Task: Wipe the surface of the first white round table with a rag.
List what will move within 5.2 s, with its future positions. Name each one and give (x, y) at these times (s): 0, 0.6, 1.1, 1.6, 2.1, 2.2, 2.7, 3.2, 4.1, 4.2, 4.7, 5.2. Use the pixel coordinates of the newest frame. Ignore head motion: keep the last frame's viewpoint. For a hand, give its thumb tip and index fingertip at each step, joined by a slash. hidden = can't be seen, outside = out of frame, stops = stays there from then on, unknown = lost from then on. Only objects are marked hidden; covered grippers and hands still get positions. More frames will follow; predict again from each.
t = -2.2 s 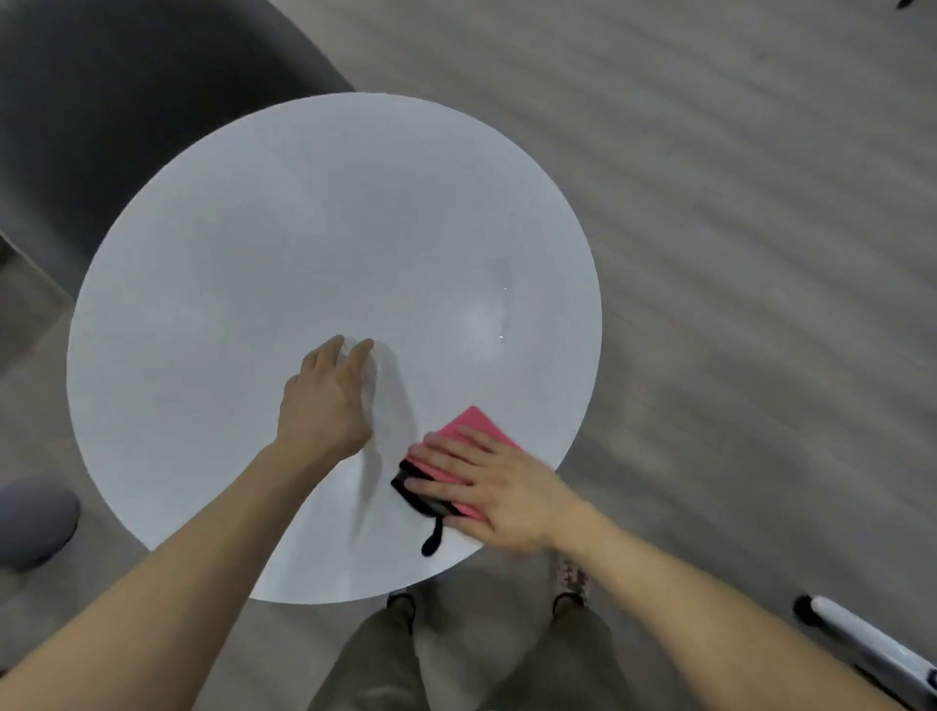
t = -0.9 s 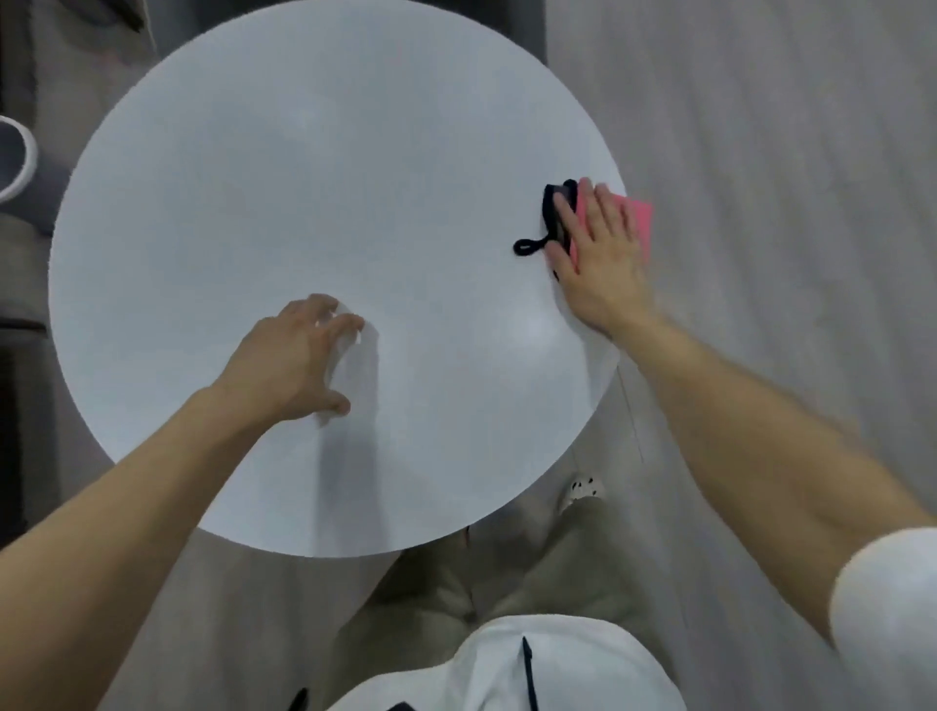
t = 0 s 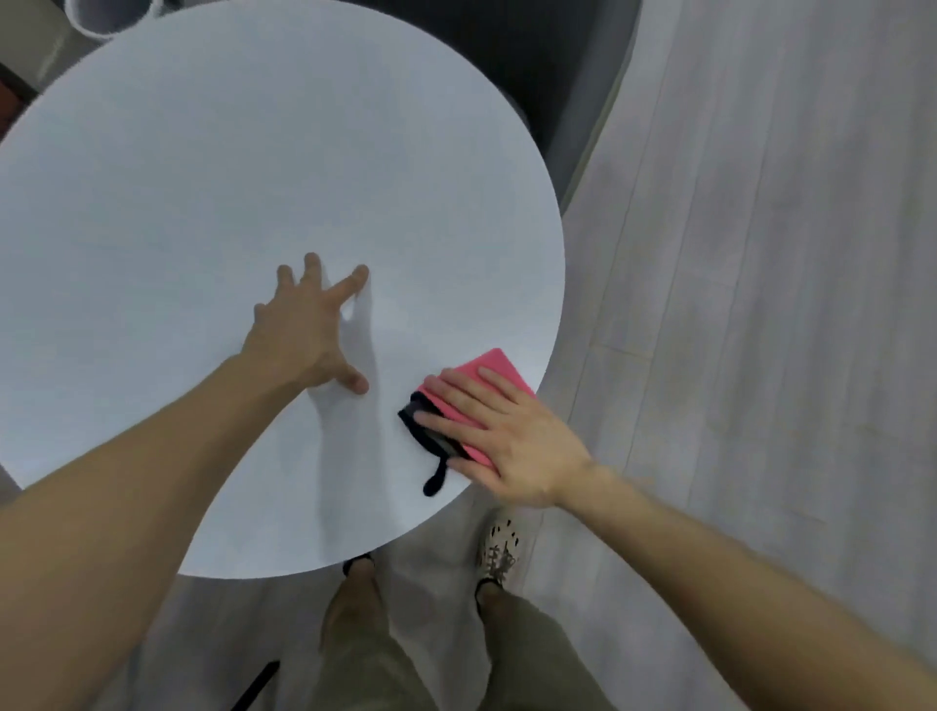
pink rag with black trim: (468, 410) (449, 332) (397, 289) (393, 311) (315, 124) (318, 295) (291, 202) (344, 290) (236, 93) (138, 142) (396, 170) (249, 61)
left hand: (384, 392)/(364, 255) (377, 388)/(360, 250) (372, 387)/(317, 290) (317, 481)/(325, 482) (361, 459)/(358, 471) (350, 493)/(364, 503) (228, 546)/(204, 531) (168, 550)/(150, 542) (70, 296)/(60, 264) (41, 280)/(48, 246) (47, 243)/(70, 216) (27, 240)/(76, 224)
right hand: (448, 451)/(423, 398) (439, 380)/(402, 339) (390, 341)/(345, 303) (399, 358)/(344, 338) (294, 171)/(256, 135) (326, 339)/(272, 324) (261, 249)/(233, 201) (355, 333)/(300, 312) (188, 108)/(198, 62) (90, 167)/(83, 124) (354, 156)/(399, 126) (198, 60)/(225, 24)

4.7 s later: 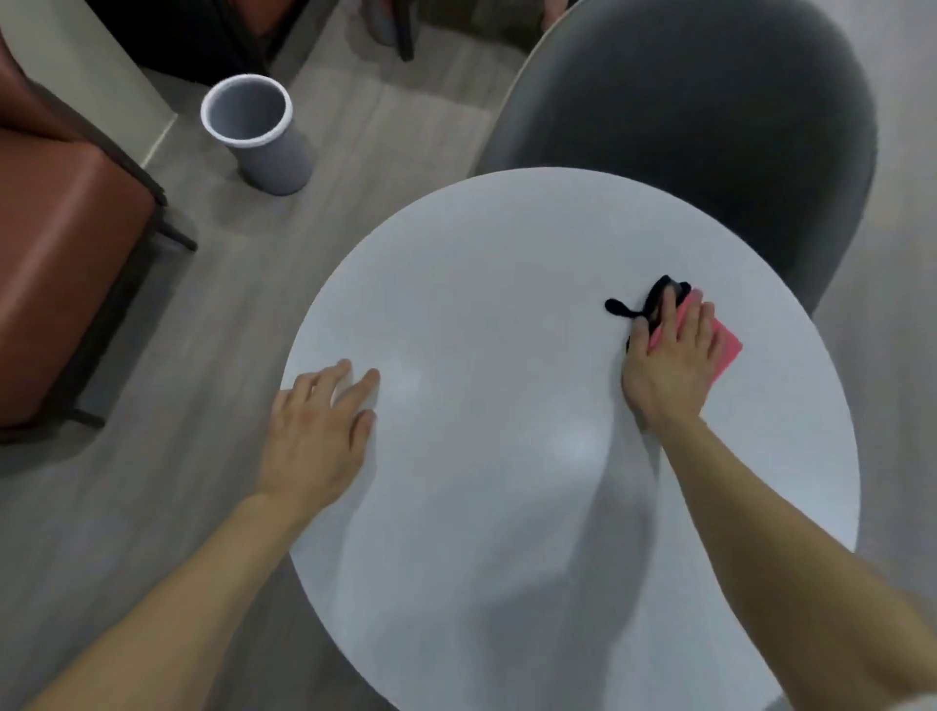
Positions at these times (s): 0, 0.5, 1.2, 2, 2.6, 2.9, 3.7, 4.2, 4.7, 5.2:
pink rag with black trim: (684, 331) (529, 225) (508, 420) (522, 654) (421, 526) (364, 456) (266, 231) (342, 236) (428, 149) (378, 89)
left hand: (361, 408)/(365, 373) (343, 405)/(364, 379) (299, 386)/(345, 385) (358, 321)/(371, 321) (414, 262)/(429, 270) (431, 233)/(446, 257) (278, 174)/(321, 246) (372, 201)/(382, 222) (460, 130)/(517, 200) (399, 56)/(419, 87)
right hand: (644, 318)/(676, 288) (489, 227)/(503, 191) (471, 410)/(503, 371) (507, 596)/(568, 612) (413, 482)/(468, 507) (393, 410)/(409, 469) (251, 242)/(278, 258) (256, 239)/(273, 305) (385, 135)/(340, 217) (333, 96)/(328, 109)

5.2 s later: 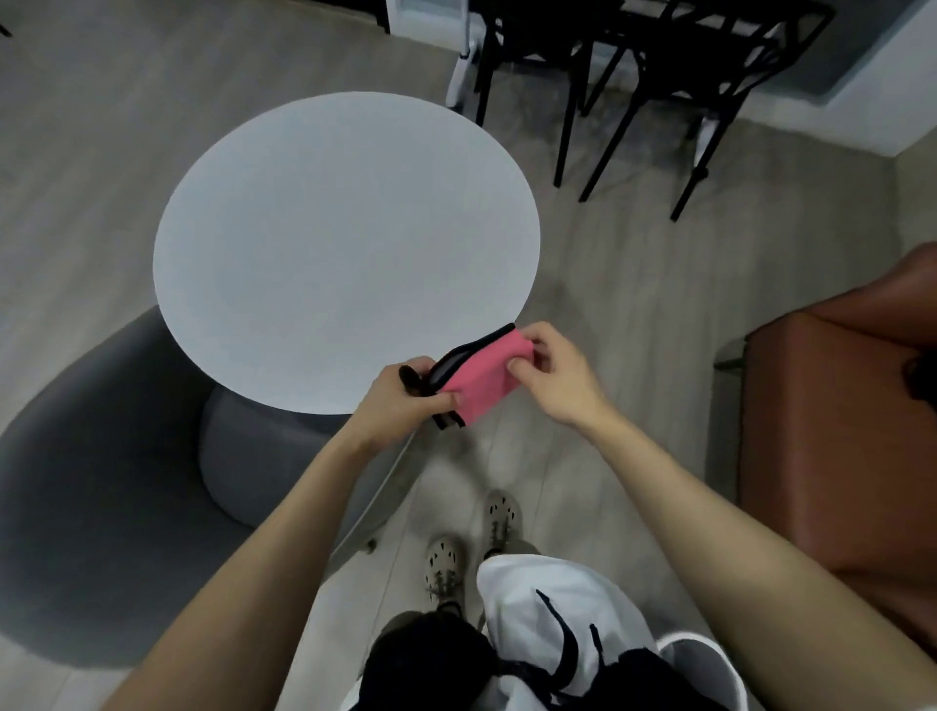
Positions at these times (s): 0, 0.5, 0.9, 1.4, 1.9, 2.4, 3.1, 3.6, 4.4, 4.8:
pink rag with black trim: (477, 375) (486, 390) (500, 366) (488, 350) (506, 328) (522, 310) (528, 302) (530, 277) (533, 229) (529, 223)
left hand: (461, 405)/(446, 396) (468, 436)/(482, 405) (428, 338)/(433, 319) (419, 343)/(434, 319) (419, 339)/(436, 318) (417, 341)/(436, 319) (417, 339)/(437, 319) (413, 342)/(433, 320) (485, 239)/(481, 213) (481, 240)/(476, 212)
right hand: (511, 364)/(512, 349) (492, 383)/(482, 380) (511, 355)/(510, 347) (485, 352)/(511, 342) (508, 330)/(530, 320) (525, 314)/(538, 304) (525, 306)/(543, 295) (534, 285)/(548, 265) (538, 238)/(547, 219) (535, 226)/(545, 206)

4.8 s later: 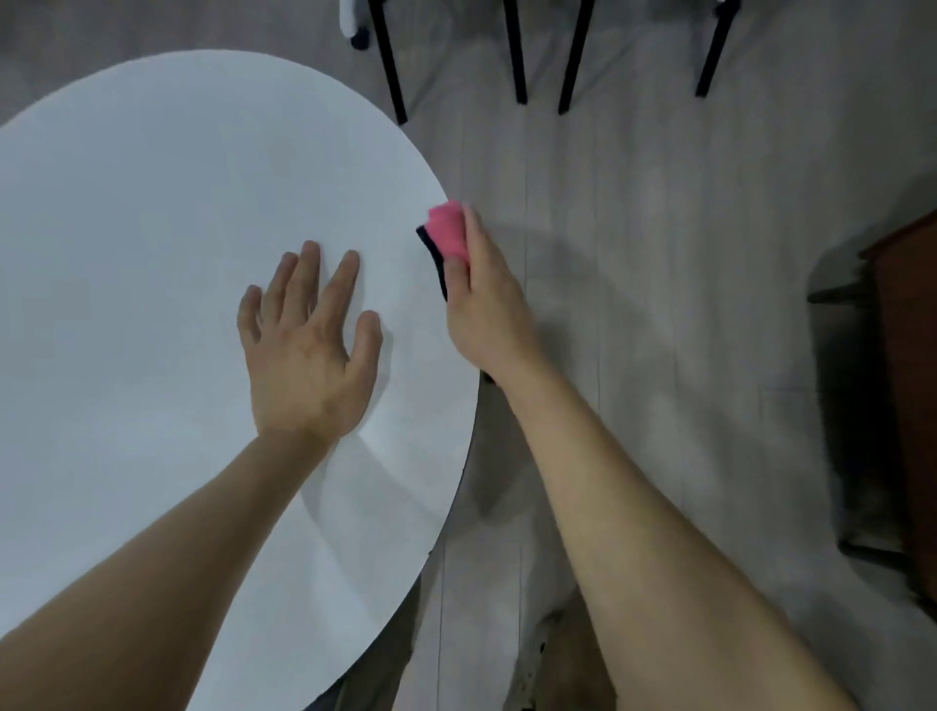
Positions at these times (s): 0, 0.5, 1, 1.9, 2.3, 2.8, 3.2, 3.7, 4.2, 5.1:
pink rag with black trim: (445, 239) (449, 253) (424, 204) (190, 78) (170, 81) (156, 81) (107, 89) outside outside outside
left hand: (360, 307)/(337, 250) (362, 314)/(341, 255) (349, 324)/(338, 267) (204, 136)/(169, 127) (208, 139)/(172, 131) (217, 143)/(173, 129) (215, 127)/(176, 133) outside outside (13, 214)/outside
right hand: (457, 245)/(468, 192) (448, 263)/(459, 207) (427, 216)/(426, 150) (214, 77)/(181, 54) (185, 76)/(147, 58) (169, 77)/(124, 60) (123, 79)/(81, 80) (0, 149)/outside outside outside

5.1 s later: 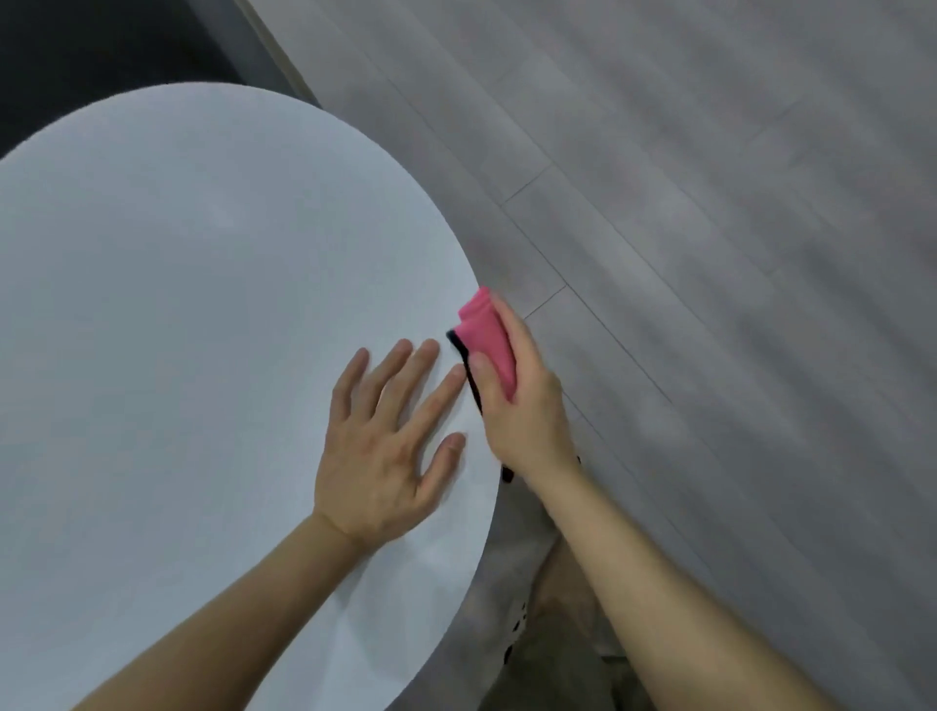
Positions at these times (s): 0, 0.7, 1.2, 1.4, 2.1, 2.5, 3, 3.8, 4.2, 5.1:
pink rag with black trim: (483, 340) (403, 186) (401, 186) (236, 94) (126, 101) (110, 110) (82, 126) outside outside (47, 150)
left hand: (453, 425)/(451, 362) (282, 174)/(268, 154) (286, 179)/(265, 158) (285, 178)/(266, 160) (297, 203)/(273, 176) (300, 214)/(276, 186) (84, 183)/outside (95, 185)/outside (96, 187)/outside (97, 186)/outside
right hand: (475, 347)/(489, 285) (398, 190)/(389, 140) (396, 191)/(382, 136) (234, 87)/(208, 58) (128, 97)/(96, 80) (110, 105)/(78, 93) (93, 123)/(49, 116) outside outside (59, 141)/(22, 154)

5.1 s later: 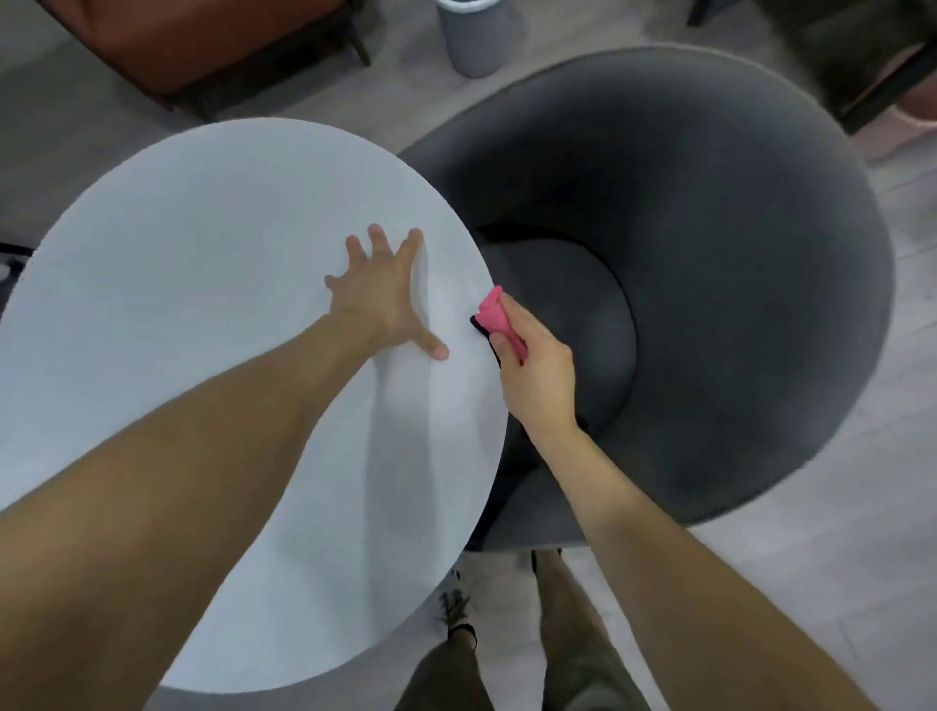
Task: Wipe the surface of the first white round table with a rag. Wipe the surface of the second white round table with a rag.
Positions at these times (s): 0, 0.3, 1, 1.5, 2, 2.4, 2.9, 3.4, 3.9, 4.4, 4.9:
pink rag with black trim: (498, 321) (499, 414) (414, 296) (311, 434) (317, 550) outside hidden hidden hidden hidden hidden
left hand: (453, 358)/(412, 225) (424, 393)/(419, 342) (313, 582)/(289, 480) (302, 582)/(290, 533) outside outside unknown
right hand: (501, 336)/(503, 294) (515, 427)/(498, 395) (414, 331)/(369, 287) (343, 463)/(271, 460) (337, 563)/(307, 568) outside unknown

